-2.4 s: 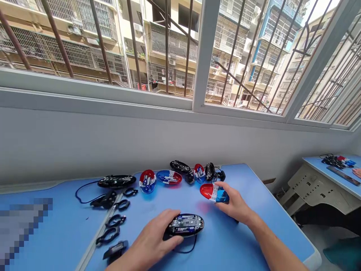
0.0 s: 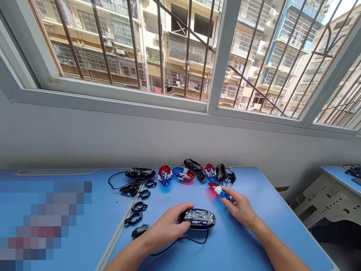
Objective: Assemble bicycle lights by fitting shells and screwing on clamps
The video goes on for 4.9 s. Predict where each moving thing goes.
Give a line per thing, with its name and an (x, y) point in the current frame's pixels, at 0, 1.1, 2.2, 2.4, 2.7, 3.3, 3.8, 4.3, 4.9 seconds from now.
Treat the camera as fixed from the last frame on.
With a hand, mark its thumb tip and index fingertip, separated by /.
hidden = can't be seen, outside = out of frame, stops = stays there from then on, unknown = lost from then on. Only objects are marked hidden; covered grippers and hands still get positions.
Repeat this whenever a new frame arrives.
black oval bicycle light base with cable: (198, 219) (198, 219) (197, 227) (198, 227) (198, 225) (199, 222) (199, 217) (201, 207) (199, 210)
red, white and blue light shell: (219, 191) (220, 192) (199, 219) (200, 220) (200, 219) (199, 219) (200, 218) (202, 215) (199, 220)
left hand: (188, 225)/(197, 208) (184, 220)/(196, 212) (196, 208)/(195, 218) (197, 208)/(195, 218) (196, 208)/(195, 218) (197, 213)/(197, 214) (194, 219)/(196, 210) (192, 223)/(195, 211) (194, 226)/(197, 205)
right hand: (224, 199)/(219, 187) (226, 196)/(223, 186) (212, 226)/(205, 210) (212, 229)/(204, 212) (210, 231)/(204, 211) (208, 228)/(206, 210) (207, 228)/(207, 219) (211, 223)/(209, 214) (212, 221)/(207, 211)

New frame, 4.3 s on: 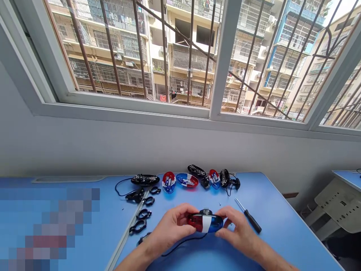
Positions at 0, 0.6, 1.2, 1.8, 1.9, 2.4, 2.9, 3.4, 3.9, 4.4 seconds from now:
black oval bicycle light base with cable: (205, 215) (203, 219) (200, 232) (200, 230) (201, 230) (200, 232) (201, 229) (202, 229) (204, 231) (204, 232)
red, white and blue light shell: (206, 224) (204, 228) (203, 243) (204, 242) hidden hidden hidden hidden hidden hidden
tiny silver screw: (220, 204) (220, 204) (220, 204) (220, 204) (220, 204) (220, 204) (220, 204) (220, 203) (217, 221) (215, 224)
left hand: (196, 232)/(199, 219) (198, 235)/(201, 212) (192, 219)/(195, 216) (198, 229)/(199, 233) (199, 239)/(200, 236) (194, 249)/(203, 226) (194, 243)/(203, 217) (197, 242)/(206, 218) (192, 248)/(207, 223) (193, 246)/(208, 224)
right hand: (216, 232)/(213, 222) (217, 230)/(212, 219) (215, 245)/(212, 228) (220, 232)/(209, 231) (220, 231)/(210, 231) (217, 235)/(207, 233) (228, 203)/(222, 202) (226, 204)/(222, 210) (218, 223)/(218, 227) (218, 227)/(217, 231)

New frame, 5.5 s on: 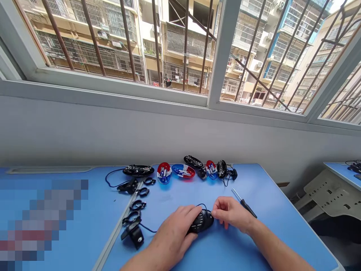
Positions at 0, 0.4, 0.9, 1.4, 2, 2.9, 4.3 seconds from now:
black oval bicycle light base with cable: (201, 221) (200, 220) (196, 222) (195, 226) (202, 238) (202, 224) (201, 224)
tiny silver screw: (227, 211) (227, 211) hidden hidden (222, 208) (214, 211) (211, 215)
left hand: (188, 236)/(204, 215) (190, 233)/(203, 212) (192, 236)/(195, 203) (172, 233)/(208, 218) (196, 250)/(202, 229) (194, 240)/(205, 214) (194, 240)/(200, 223)
right hand: (210, 216)/(215, 214) (226, 198)/(227, 200) (231, 212)/(228, 213) (232, 209)/(229, 214) (226, 207)/(224, 210) (213, 207)/(216, 210) (214, 214)/(210, 220)

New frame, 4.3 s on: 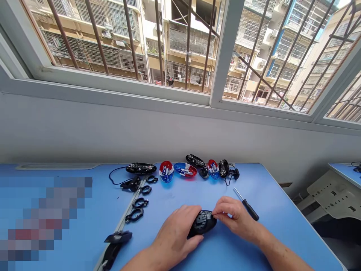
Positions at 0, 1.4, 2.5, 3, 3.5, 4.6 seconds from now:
black oval bicycle light base with cable: (202, 223) (203, 223) (202, 222) (202, 215) (202, 215) (197, 208)
left hand: (196, 238)/(201, 222) (196, 238)/(201, 224) (195, 240)/(203, 218) (191, 232)/(201, 208) (197, 231)/(203, 206) (193, 221)/(196, 205)
right hand: (216, 213)/(211, 220) (215, 217)/(219, 217) (212, 228)/(205, 212) (213, 219)/(207, 206) (212, 219)/(206, 204) (247, 207)/(249, 209)

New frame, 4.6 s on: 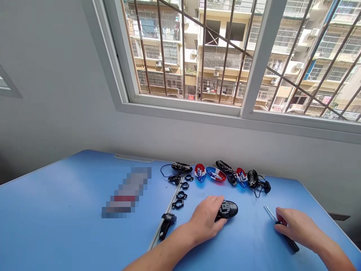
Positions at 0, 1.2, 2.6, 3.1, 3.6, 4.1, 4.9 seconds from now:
black-handled screwdriver: (283, 230) (265, 195) (248, 193) (247, 194) stops
right hand: (280, 224)/(283, 227) (265, 194)/(268, 193) (250, 194)/(252, 181) (249, 195)/(250, 182) (247, 197)/(247, 182) (253, 196)/(248, 180) (251, 195)/(247, 183)

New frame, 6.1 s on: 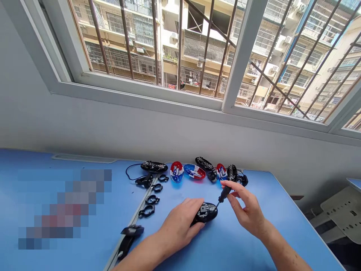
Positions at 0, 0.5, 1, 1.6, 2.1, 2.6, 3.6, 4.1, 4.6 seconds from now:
right hand: (231, 196)/(224, 183) (229, 197)/(224, 186) (229, 195)/(226, 186) (227, 197)/(225, 187) (229, 199)/(222, 186) (225, 198)/(225, 189) (227, 198)/(222, 185) (227, 201)/(223, 191) (231, 200)/(221, 188)

